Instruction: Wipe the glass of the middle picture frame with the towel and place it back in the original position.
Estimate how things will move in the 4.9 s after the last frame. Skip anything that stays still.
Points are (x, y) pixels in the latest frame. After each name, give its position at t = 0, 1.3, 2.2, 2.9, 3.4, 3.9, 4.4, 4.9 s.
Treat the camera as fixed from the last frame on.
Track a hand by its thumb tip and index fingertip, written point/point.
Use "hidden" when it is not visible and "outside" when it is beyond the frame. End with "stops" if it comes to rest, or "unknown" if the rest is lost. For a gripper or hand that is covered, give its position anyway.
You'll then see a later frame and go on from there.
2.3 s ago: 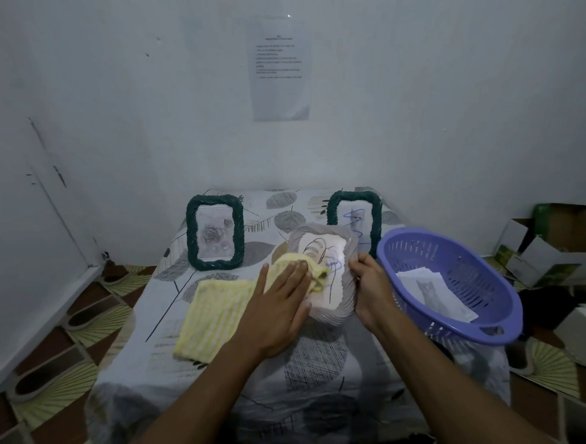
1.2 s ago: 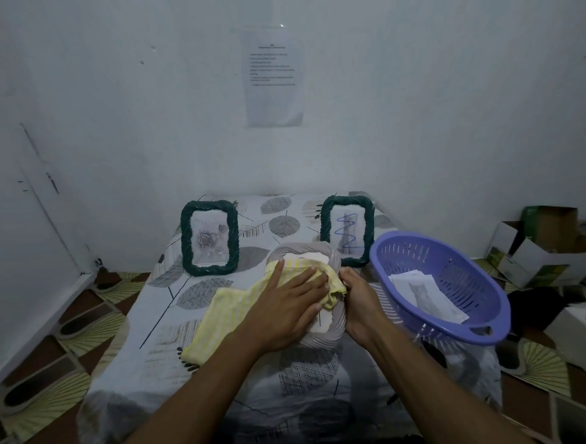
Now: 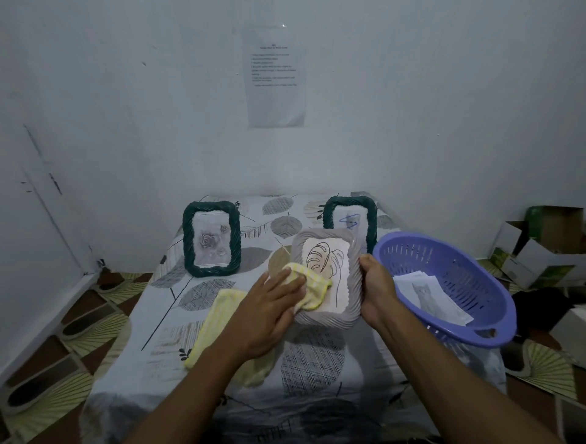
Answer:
yellow striped towel: (247, 316) (251, 305) (237, 323) (182, 335) (173, 334) stops
gray picture frame with leaf drawing: (326, 278) (311, 291) (318, 284) (295, 287) (291, 282) (284, 244) (279, 226) (278, 228)
left hand: (294, 304)/(307, 287) (303, 290)/(308, 268) (271, 314)/(276, 288) (204, 326)/(209, 305) (252, 268)/(260, 284) (258, 236)/(274, 241) (257, 225)/(273, 229) (268, 234)/(259, 229)
right hand: (356, 259)/(344, 261) (337, 267)/(327, 267) (349, 264)/(339, 267) (333, 268)/(321, 269) (328, 259)/(318, 266) (317, 234)/(305, 239) (306, 223)/(298, 225) (306, 240)/(301, 240)

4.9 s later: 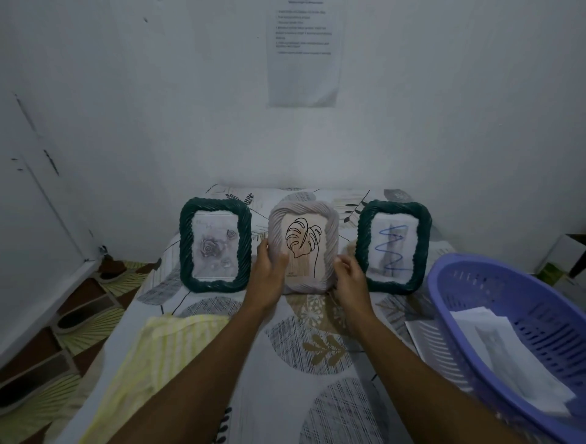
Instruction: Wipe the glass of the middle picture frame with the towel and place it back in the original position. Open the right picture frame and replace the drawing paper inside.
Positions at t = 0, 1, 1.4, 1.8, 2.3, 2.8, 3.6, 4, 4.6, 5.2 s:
green picture frame: (392, 246) (392, 246) (388, 247) (396, 240) (349, 328) (328, 316) (336, 369) (330, 380) (336, 364) (354, 362)
brown cardboard frame backing: hidden hidden hidden hidden hidden (317, 345) (337, 380) (333, 392) (338, 372) (357, 368)
paper with blue zigzag scribble: (392, 247) (392, 247) (389, 248) (396, 241) (350, 328) hidden hidden hidden hidden hidden
left hand: (287, 247)/(275, 237) (313, 341)/(305, 309) (313, 341)/(304, 315) (317, 340)/(308, 315) (300, 299)/(310, 296) (321, 288)/(323, 288) (315, 331)/(297, 301) (297, 316)/(305, 317) (295, 334)/(302, 325) (329, 360)/(329, 349)
right hand: (335, 257)/(329, 256) (402, 232)/(402, 212) (420, 234)/(419, 223) (441, 216)/(436, 207) (388, 291)/(376, 277) (324, 331)/(331, 309) (367, 325)/(361, 316) (364, 323)/(364, 342) (380, 317)/(381, 345) (387, 358)/(390, 317)

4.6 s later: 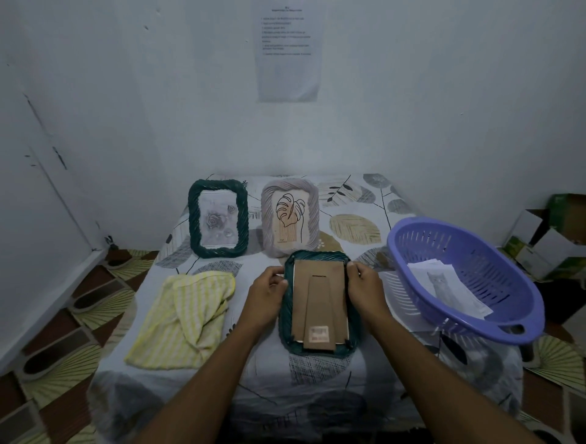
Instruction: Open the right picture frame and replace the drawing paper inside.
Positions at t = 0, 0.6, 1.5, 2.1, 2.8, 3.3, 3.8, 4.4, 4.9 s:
green picture frame: (319, 303) (332, 302) stops
brown cardboard frame backing: (319, 303) (334, 301) (335, 302) (337, 302) (340, 295) (335, 291) (333, 292) (261, 296) (260, 302)
left hand: (285, 278)/(290, 271) (311, 294)/(312, 287) (310, 316)/(312, 285) (319, 301)/(311, 285) (354, 300)/(327, 283) (340, 289)/(318, 291) (307, 279)/(311, 275) (233, 285)/(241, 272) (273, 299)/(266, 282)
right hand: (350, 263)/(350, 282) (356, 293)/(359, 265) (358, 323)/(355, 292) (378, 304)/(363, 289) (366, 289)/(359, 287) (350, 280)/(346, 285) (355, 280)/(351, 281) (318, 284)/(316, 277) (329, 291)/(326, 281)

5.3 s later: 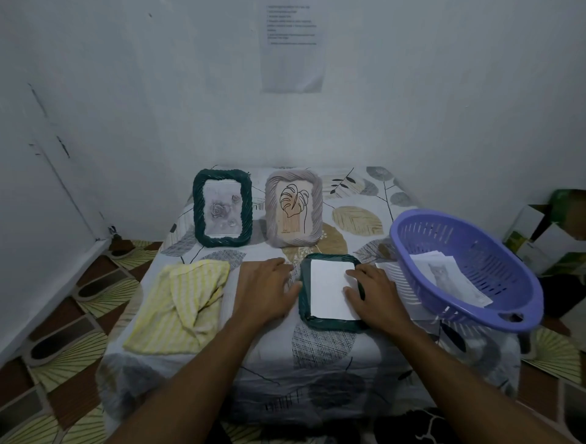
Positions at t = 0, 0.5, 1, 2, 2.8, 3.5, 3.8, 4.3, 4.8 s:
paper with blue zigzag scribble: (333, 289) (335, 293) (335, 288) (343, 286) (347, 290) (348, 291) (349, 292) (342, 279) (368, 276)
left hand: (299, 281)/(291, 266) (320, 286)/(311, 261) (314, 281)/(308, 259) (323, 279)/(318, 263) (317, 280)/(316, 266) (315, 283)/(312, 270) (315, 285)/(312, 270) (321, 259)/(318, 246) (340, 256)/(340, 252)
right hand: (347, 285)/(347, 269) (346, 289)/(348, 268) (340, 268)/(337, 252) (349, 266)/(347, 249) (352, 266)/(347, 250) (350, 268)/(343, 251) (352, 271)/(346, 253) (348, 251)/(348, 238) (402, 231)/(400, 224)

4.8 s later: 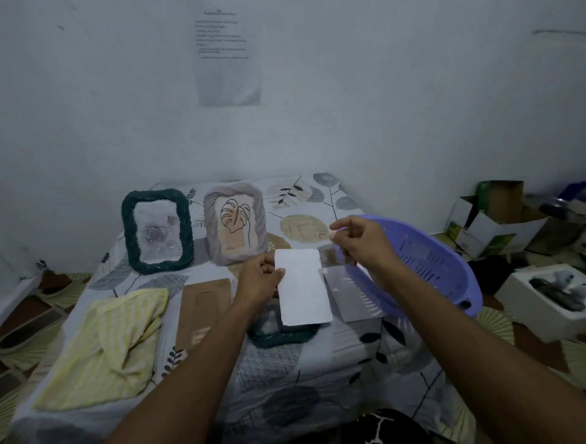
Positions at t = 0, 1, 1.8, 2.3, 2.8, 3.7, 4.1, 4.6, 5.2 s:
paper with blue zigzag scribble: (302, 287) (357, 288) (346, 294) stops
paper with gray cat drawing: (388, 280) (388, 280) (388, 280) (379, 274) (388, 275) (279, 284) (279, 300) stops
purple plastic basket: (412, 267) (400, 265) stops
left hand: (281, 268)/(281, 265) (341, 271)/(342, 274) (323, 252)/(331, 254) (341, 243)/(333, 230) (341, 243)/(335, 232) (267, 270)/(251, 245) (266, 294)/(259, 285) (261, 298)/(258, 290) (262, 302)/(257, 291)
right hand: (335, 237)/(332, 230) (355, 251)/(355, 246) (355, 254)/(352, 259) (364, 288)/(379, 278) (372, 272)/(388, 275) (293, 279)/(296, 263) (291, 298)/(296, 283) (293, 300)/(293, 282) (293, 298)/(293, 279)

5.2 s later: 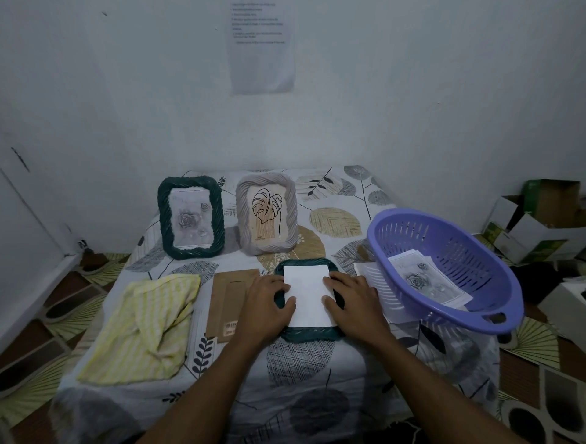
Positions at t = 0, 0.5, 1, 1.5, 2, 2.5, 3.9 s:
brown cardboard frame backing: (230, 303) (230, 303) (230, 303) (230, 303) (231, 303) (288, 273) (311, 296)
left hand: (293, 296)/(289, 284) (293, 301)/(290, 289) (296, 305)/(291, 295) (287, 281)/(283, 277) (245, 294)/(229, 294) (302, 259)/(284, 256) (286, 284)/(290, 273)
right hand: (325, 294)/(325, 274) (326, 293)/(326, 274) (325, 296)/(326, 276) (324, 294)/(326, 274) (326, 292)/(328, 275) (325, 258)/(324, 249) (330, 282)/(327, 260)

